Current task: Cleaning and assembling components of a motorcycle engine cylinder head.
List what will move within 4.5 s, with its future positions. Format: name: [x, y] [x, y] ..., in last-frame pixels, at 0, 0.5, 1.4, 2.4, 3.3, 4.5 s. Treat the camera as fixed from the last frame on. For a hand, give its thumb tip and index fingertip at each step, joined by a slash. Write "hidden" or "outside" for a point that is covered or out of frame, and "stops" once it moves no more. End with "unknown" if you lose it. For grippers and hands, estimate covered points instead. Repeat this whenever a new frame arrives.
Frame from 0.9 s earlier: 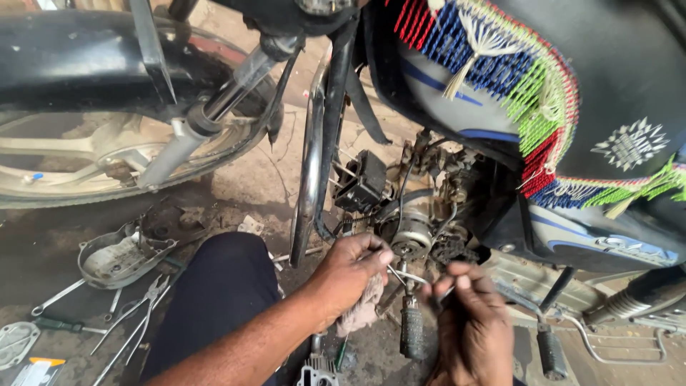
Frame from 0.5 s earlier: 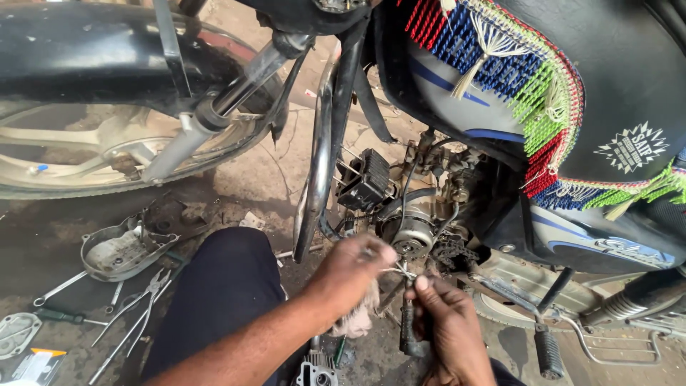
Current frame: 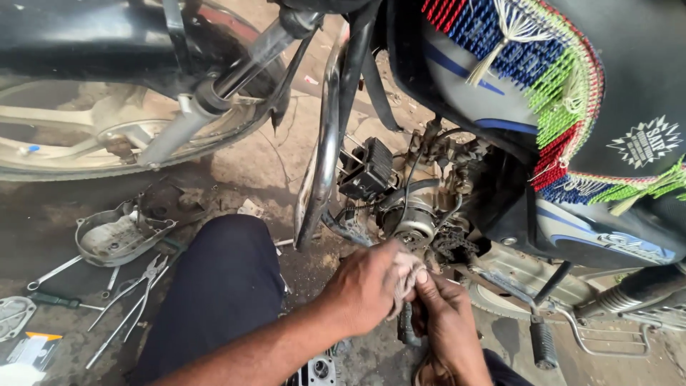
pinkish cleaning rag: [404, 277] [367, 305] [362, 309] [364, 302] [352, 328] [475, 341]
steel engine valve: [420, 272] [431, 279] [413, 261] hidden [391, 281] [509, 301]
left hand: [398, 269]/[404, 265] [384, 265]/[379, 270] [393, 256]/[393, 258] [380, 272]/[387, 265] [382, 289]/[389, 279] [493, 302]/[498, 297]
right hand: [420, 278]/[410, 298] [449, 280]/[440, 274] [443, 270]/[442, 264] [390, 298]/[392, 294] [407, 289]/[407, 274] [525, 303]/[534, 291]

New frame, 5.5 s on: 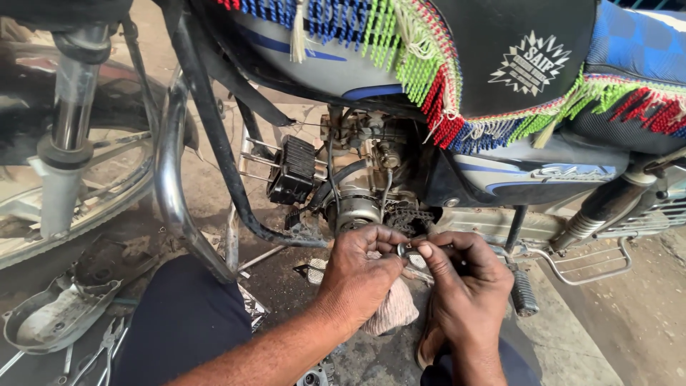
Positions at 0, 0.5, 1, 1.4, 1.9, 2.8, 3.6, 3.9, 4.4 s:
pinkish cleaning rag: [392, 308] [385, 304] [371, 295] [346, 316] [359, 315] [363, 376] [363, 376] [363, 376] hidden
steel engine valve: [409, 250] [391, 241] [369, 242] [351, 260] [327, 259] [315, 331] [264, 360] [72, 370] outside
steel engine valve: hidden hidden hidden hidden hidden [341, 335] [283, 340] hidden hidden
left hand: [404, 262]/[406, 250] [387, 254]/[386, 237] [361, 248]/[363, 233] [351, 264]/[350, 256] [328, 266]/[332, 271] [321, 342]/[321, 339] [270, 362]/[275, 366] [79, 360]/[74, 355] outside
right hand: [425, 248]/[433, 241] [410, 240]/[416, 236] [388, 243]/[390, 249] [366, 259]/[369, 258] [335, 311]/[331, 293] [346, 320]/[343, 298] [288, 323]/[286, 294] [320, 331]/[319, 322] outside/[346, 374]

